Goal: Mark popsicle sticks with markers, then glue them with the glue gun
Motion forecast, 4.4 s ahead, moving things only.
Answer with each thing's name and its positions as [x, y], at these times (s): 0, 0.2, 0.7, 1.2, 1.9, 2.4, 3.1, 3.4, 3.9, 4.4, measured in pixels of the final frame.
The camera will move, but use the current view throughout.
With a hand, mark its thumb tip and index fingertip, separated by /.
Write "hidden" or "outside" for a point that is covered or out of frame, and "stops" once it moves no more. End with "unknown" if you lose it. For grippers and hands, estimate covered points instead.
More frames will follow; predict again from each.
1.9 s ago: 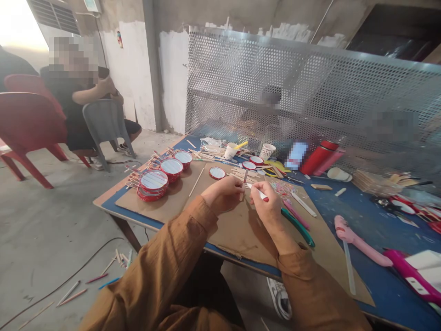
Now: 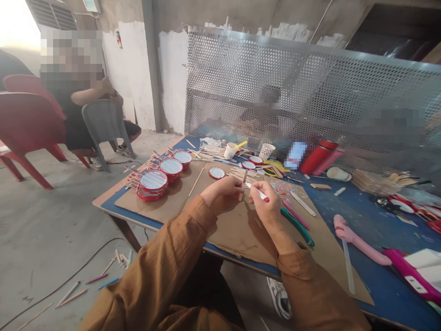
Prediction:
white marker with red end: [258, 192] [258, 192] [264, 188] [269, 194] [264, 197] [264, 199] [262, 201] stops
left hand: [241, 192]/[238, 197] [240, 192]/[238, 197] [242, 197]/[239, 197] [241, 197]/[239, 198] [244, 200]/[239, 204] stops
right hand: [251, 187]/[251, 189] [251, 187]/[251, 189] [258, 183]/[258, 181] [260, 182]/[254, 185] [256, 191]/[252, 192] [255, 192]/[251, 198] [252, 195]/[247, 199] stops

